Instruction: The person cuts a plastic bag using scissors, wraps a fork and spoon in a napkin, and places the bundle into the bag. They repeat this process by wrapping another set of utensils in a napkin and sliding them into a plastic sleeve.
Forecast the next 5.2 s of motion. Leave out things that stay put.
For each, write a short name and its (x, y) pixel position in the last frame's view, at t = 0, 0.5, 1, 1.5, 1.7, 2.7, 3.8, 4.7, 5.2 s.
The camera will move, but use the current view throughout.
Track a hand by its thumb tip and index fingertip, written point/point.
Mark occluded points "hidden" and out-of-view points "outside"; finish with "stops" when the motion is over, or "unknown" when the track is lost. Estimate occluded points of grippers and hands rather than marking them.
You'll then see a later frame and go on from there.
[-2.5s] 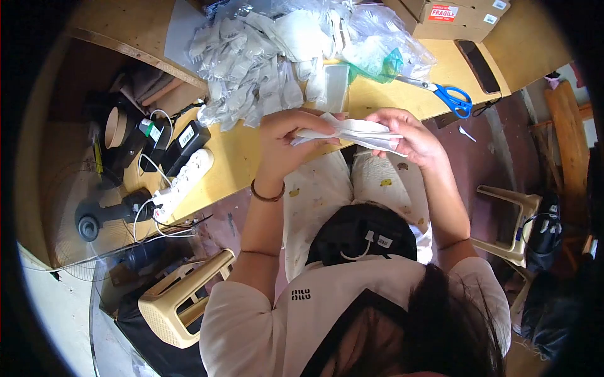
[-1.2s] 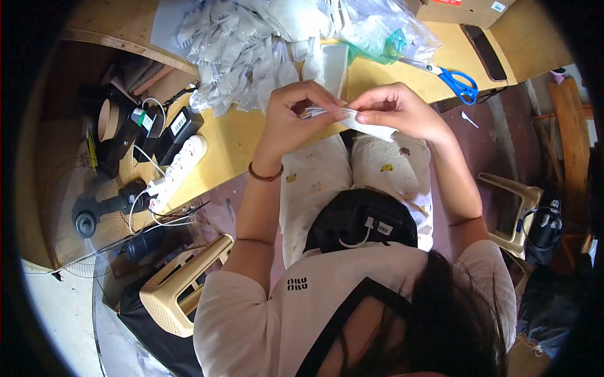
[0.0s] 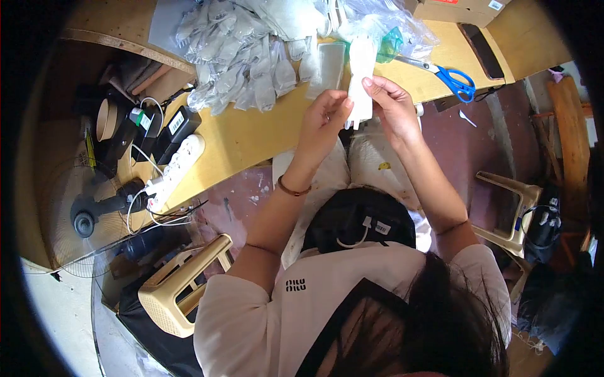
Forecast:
white plastic fork and spoon with napkin: (361, 83) (358, 83) (362, 87) (364, 93) (364, 94) (316, 85) (324, 89) (321, 78) (326, 85)
left hand: (351, 103)/(349, 98) (353, 109)/(352, 98) (358, 120)/(351, 99) (364, 124)/(360, 104) (365, 123)/(365, 107) (332, 104)/(328, 80) (303, 89)/(296, 64) (300, 83)/(308, 82) (311, 86)/(307, 71)
right hand: (369, 80)/(360, 79) (365, 84)/(357, 81) (368, 72)/(377, 65) (371, 64)/(372, 62) (371, 64)/(373, 61) (347, 119)/(351, 106) (383, 114)/(383, 102) (376, 110)/(377, 99) (378, 110)/(380, 98)

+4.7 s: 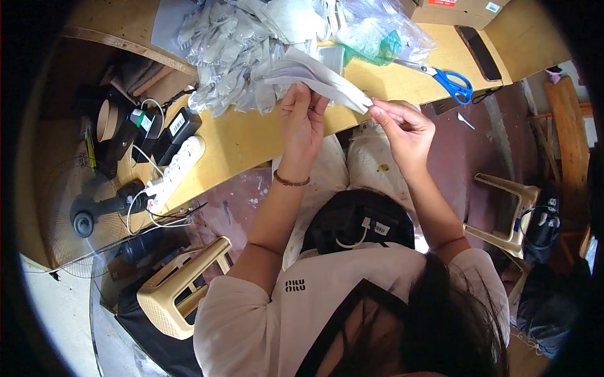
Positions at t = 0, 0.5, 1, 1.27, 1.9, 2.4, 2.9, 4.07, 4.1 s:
white plastic fork and spoon with napkin: (320, 80) (325, 87) (335, 93) (341, 94) (345, 94) (344, 109) (344, 109) (345, 117) (345, 117)
left hand: (300, 85)/(307, 84) (311, 88)/(307, 73) (322, 104)/(310, 101) (330, 105)/(315, 100) (319, 93)/(313, 91) (336, 101)/(334, 97) (334, 101)/(330, 95) (338, 104)/(332, 102) (337, 104)/(331, 102)
right hand: (374, 112)/(375, 101) (376, 111)/(378, 100) (383, 102)/(385, 81) (373, 102)/(376, 95) (375, 95)/(379, 85) (356, 124)/(353, 107) (360, 127)/(352, 106) (353, 131)/(351, 120) (353, 132)/(351, 119)

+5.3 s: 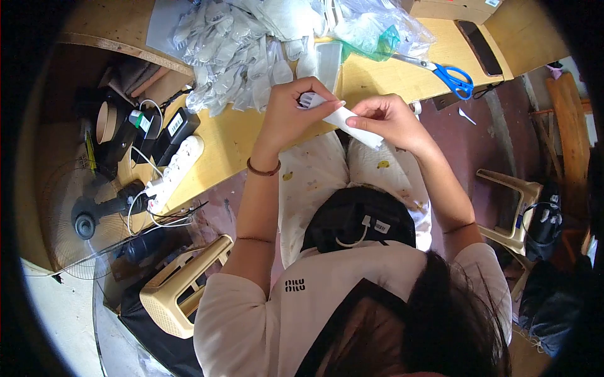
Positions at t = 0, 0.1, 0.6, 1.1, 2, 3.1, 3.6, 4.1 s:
white plastic fork and spoon with napkin: (343, 119) (343, 121) (352, 120) (390, 99) (344, 61) (347, 96) (360, 95) (350, 103)
clear plastic sleeve: hidden hidden hidden (327, 70) (311, 57) (323, 79) (324, 87) (320, 88)
left hand: (334, 105)/(328, 102) (335, 107)/(329, 104) (330, 79)/(331, 79) (331, 95)/(331, 83) (280, 54)/(273, 44) (331, 110)/(315, 80) (328, 115)/(326, 89) (328, 116)/(333, 92)
right hand: (350, 124)/(350, 123) (350, 124)/(351, 125) (358, 121)/(356, 123) (394, 101)/(386, 100) (349, 65)/(335, 62) (353, 97)/(343, 98) (364, 94)/(353, 92) (356, 112)/(353, 112)

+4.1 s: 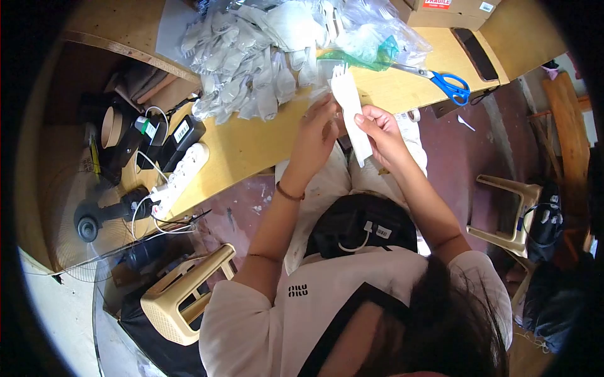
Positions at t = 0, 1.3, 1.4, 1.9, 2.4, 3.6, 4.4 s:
white plastic fork and spoon with napkin: (351, 111) (426, 110) (428, 110) (411, 115) (408, 115) (418, 103) (417, 91)
clear plastic sleeve: (323, 97) (339, 96) (337, 95) (328, 97) (343, 92) (368, 92) (373, 91)
left hand: (330, 124)/(335, 101) (264, 92)/(266, 88) (258, 92)/(261, 89) (249, 79)/(261, 67) (277, 78)/(279, 70) (335, 64)/(333, 60) (343, 70)/(345, 60)
right hand: (357, 120)/(355, 120) (429, 119)/(416, 108) (431, 120)/(419, 108) (416, 126)/(405, 115) (413, 127)/(401, 116) (421, 110)/(413, 108) (420, 99)/(411, 95)

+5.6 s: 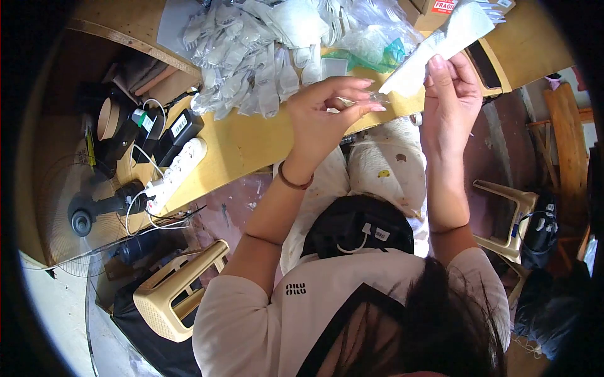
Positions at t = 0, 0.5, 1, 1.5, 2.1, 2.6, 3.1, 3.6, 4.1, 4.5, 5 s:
white plastic fork and spoon with napkin: (436, 47) (398, 52) (386, 60) (379, 83) (358, 118) (362, 127) (364, 128) (365, 131) (359, 131) (366, 135) (370, 131)
clear plastic sleeve: (363, 101) (367, 120) (366, 114) (362, 118) (358, 121) (363, 125) (365, 125) (370, 119) (363, 120) (368, 127) (376, 118)
left hand: (370, 103)/(363, 82) (377, 114)/(374, 102) (368, 105)/(369, 96) (369, 104)/(366, 96) (368, 97)/(368, 85) (374, 105)/(370, 74) (370, 102)/(366, 92) (368, 96)/(373, 90) (367, 90)/(370, 85) (381, 108)/(363, 71) (382, 137)/(377, 118)
right hand: (439, 60)/(435, 44) (396, 70)/(397, 56) (382, 78)/(383, 71) (393, 63)/(396, 38) (377, 95)/(369, 79) (388, 114)/(393, 100) (391, 112)/(398, 104) (392, 103)/(403, 97) (370, 120)/(372, 100) (389, 94)/(383, 85) (414, 77)/(411, 59)

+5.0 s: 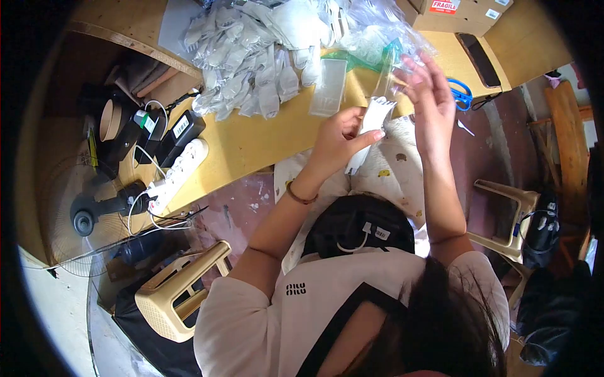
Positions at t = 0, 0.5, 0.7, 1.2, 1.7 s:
white plastic fork and spoon with napkin: (369, 130) (369, 130) (369, 132) (355, 89) (338, 80)
clear plastic sleeve: (375, 118) (374, 121) (374, 123) (360, 87) (340, 86)
left hand: (381, 136)/(376, 118) (366, 142)/(366, 141) (364, 143)/(365, 143) (351, 95)/(352, 83) (324, 126)/(337, 107)
right hand: (412, 76)/(409, 58) (397, 72)/(382, 66) (416, 53)/(397, 45) (381, 93)/(374, 88) (350, 127)/(344, 116)

